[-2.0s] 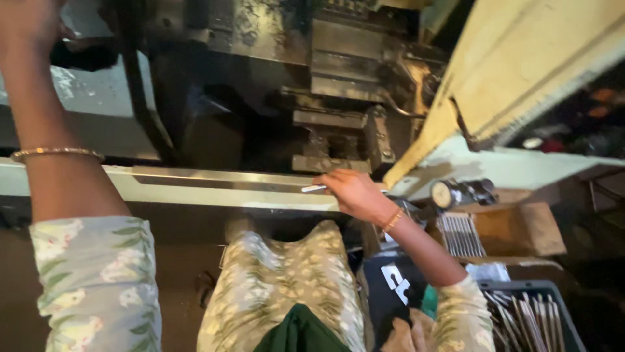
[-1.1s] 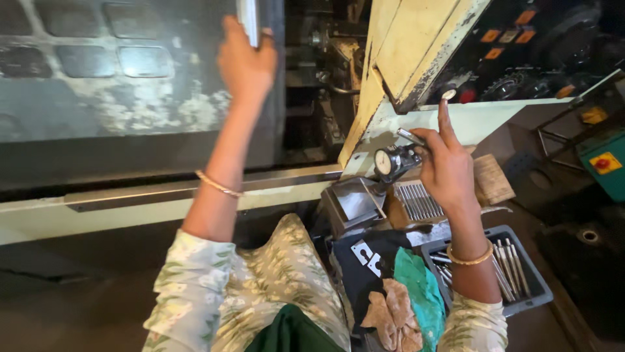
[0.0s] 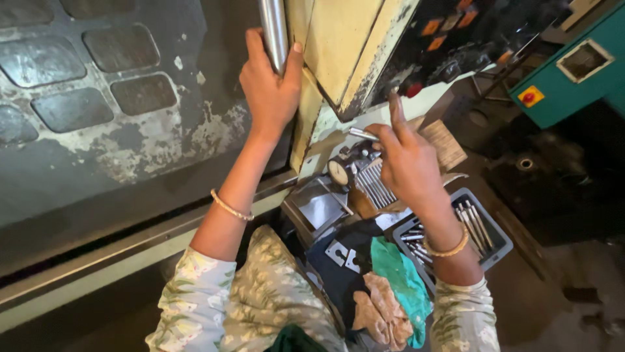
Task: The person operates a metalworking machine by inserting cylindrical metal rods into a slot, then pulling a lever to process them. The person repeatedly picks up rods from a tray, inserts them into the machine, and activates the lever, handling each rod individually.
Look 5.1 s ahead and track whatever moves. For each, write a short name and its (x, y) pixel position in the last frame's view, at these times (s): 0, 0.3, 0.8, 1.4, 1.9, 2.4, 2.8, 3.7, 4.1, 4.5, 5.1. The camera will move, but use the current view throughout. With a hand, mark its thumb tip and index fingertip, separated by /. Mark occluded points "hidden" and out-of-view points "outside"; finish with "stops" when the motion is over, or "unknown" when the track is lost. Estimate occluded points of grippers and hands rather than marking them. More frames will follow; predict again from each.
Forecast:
shiny machined metal rod: (369, 136) (370, 131) (413, 156) (461, 210) (423, 220) (362, 231) (341, 201) (328, 203) (327, 200) (329, 195) (329, 192)
left hand: (297, 45)/(274, 39) (296, 44)/(273, 37) (289, 44)/(264, 34) (294, 57)/(279, 58) (287, 92)/(263, 76) (295, 226)/(293, 223) (333, 276)/(330, 280) (286, 97)/(252, 67) (282, 97)/(260, 75) (278, 99)/(259, 79) (275, 99)/(259, 79)
right hand: (387, 147)/(375, 133) (384, 143)/(375, 125) (413, 162)/(415, 147) (457, 212)/(466, 205) (419, 227)/(426, 218) (358, 239)/(358, 229) (330, 206)/(332, 197) (317, 211)/(321, 204) (319, 208)/(321, 201) (319, 204)/(321, 197) (321, 202)/(322, 194)

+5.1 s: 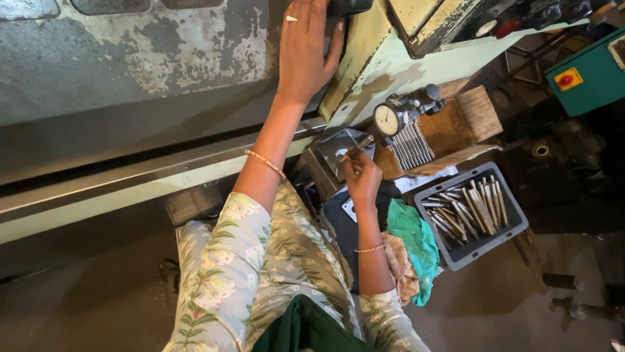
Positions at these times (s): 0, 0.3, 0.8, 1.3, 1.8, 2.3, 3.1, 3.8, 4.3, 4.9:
shiny machined metal rod: (357, 149) (358, 147) (358, 145) (352, 162) (356, 149) (357, 144) (360, 144) (393, 182) (408, 216) (392, 211)
left hand: (337, 24)/outside (336, 26)/outside (334, 27)/outside (334, 26)/outside (333, 27)/outside (333, 26)/outside (334, 26)/outside (337, 33)/(323, 7) (349, 214)/(362, 199) (349, 211)/(353, 202)
right hand: (347, 158)/(350, 150) (347, 156)/(351, 148) (347, 153)/(351, 146) (342, 172)/(345, 164) (346, 158)/(348, 150) (347, 154)/(350, 145) (348, 152)/(353, 143) (377, 188)/(385, 180) (402, 219)/(398, 212) (388, 218)/(387, 207)

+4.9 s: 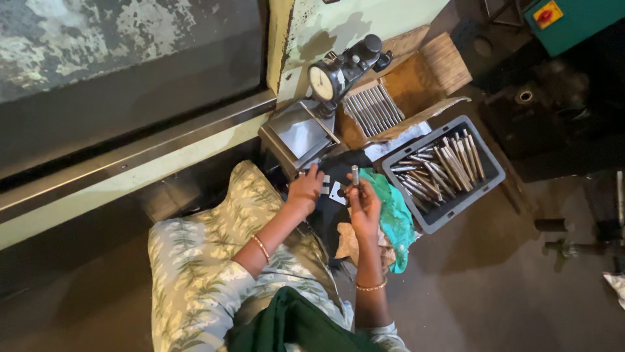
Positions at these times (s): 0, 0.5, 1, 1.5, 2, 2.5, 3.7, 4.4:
shiny machined metal rod: (355, 180) (333, 192) (305, 198) (298, 199) (298, 202) (297, 206) (360, 194) (353, 193)
flat notched metal gauge: (323, 184) (306, 184) (299, 194) (298, 196) (299, 198) (299, 203) (317, 176) (317, 179)
left hand: (317, 185)/(321, 175) (296, 177)/(303, 174) (289, 172)/(298, 186) (291, 176)/(298, 189) (291, 178)/(299, 192) (295, 181)/(301, 197) (308, 195)/(312, 175) (330, 203)/(334, 196)
right hand: (351, 188)/(350, 177) (334, 198)/(335, 190) (309, 204)/(312, 195) (305, 207)/(310, 198) (306, 209)/(309, 203) (308, 213)/(304, 211) (347, 200)/(353, 203) (347, 199)/(350, 199)

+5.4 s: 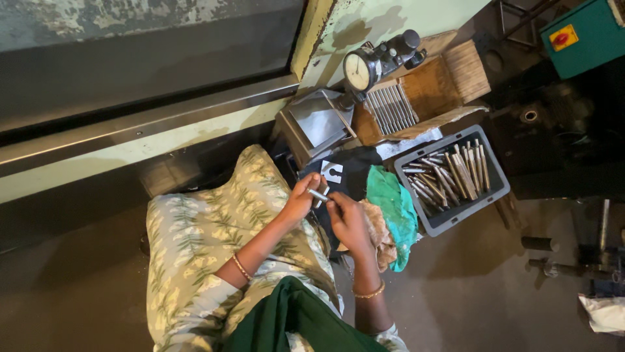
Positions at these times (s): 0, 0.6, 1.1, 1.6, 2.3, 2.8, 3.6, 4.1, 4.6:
shiny machined metal rod: (324, 198) (325, 201) (392, 193) (443, 68) (408, 102) (415, 98) hidden hidden hidden
flat notched metal gauge: (321, 196) (325, 196) (328, 195) (352, 189) (353, 190) (353, 189) (346, 199) stops
dull steel rod: hidden hidden hidden hidden hidden hidden hidden (463, 169) (521, 154)
left hand: (316, 176)/(323, 189) (323, 177)/(328, 192) (323, 183)/(329, 192) (343, 215)/(348, 193) (340, 225)/(344, 202) (344, 221)/(348, 199) (386, 257)/(404, 239) outside outside
right hand: (329, 202)/(329, 201) (324, 210)/(326, 214) (373, 186)/(372, 198) (435, 79)/(439, 74) (411, 110)/(410, 110) (470, 96)/(477, 83) (451, 179)/(472, 173) (460, 179)/(474, 171) (519, 161)/(528, 161)

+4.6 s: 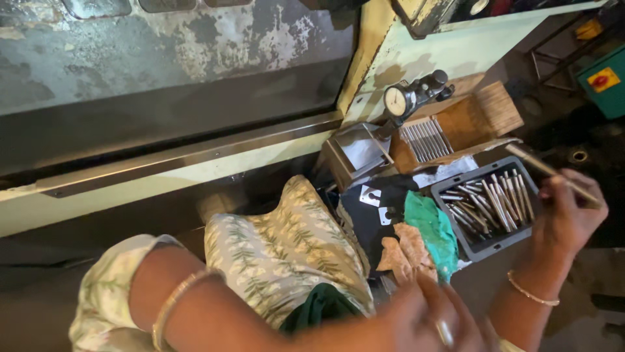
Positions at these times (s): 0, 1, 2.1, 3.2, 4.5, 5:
dull steel rod: (553, 174) outside outside outside outside outside
left hand: (433, 333)/(458, 301) outside outside outside outside outside
right hand: (552, 181)/(560, 181) outside outside outside outside outside

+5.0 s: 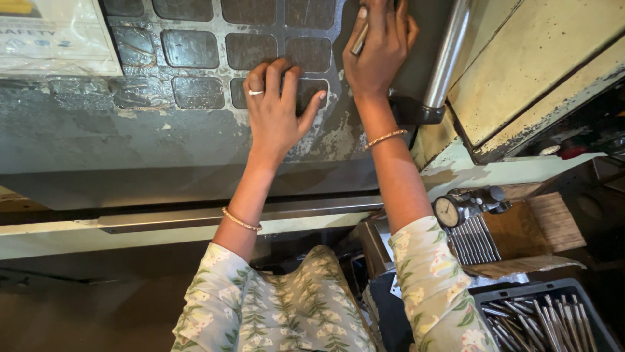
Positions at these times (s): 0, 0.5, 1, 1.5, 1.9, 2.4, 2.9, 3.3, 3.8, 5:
left hand: (322, 92)/(297, 70) (307, 87)/(294, 70) (245, 64)/(248, 44) (260, 74)/(257, 53) (261, 67)/(260, 49) (306, 61)/(293, 20) (281, 67)/(289, 52) (290, 55)/(280, 26) stops
right hand: (365, 9)/outside (365, 9)/outside (367, 7)/(368, 1) (367, 7)/outside (368, 6)/(368, 1) (364, 7)/outside (366, 6)/outside (367, 7)/(369, 1) stops

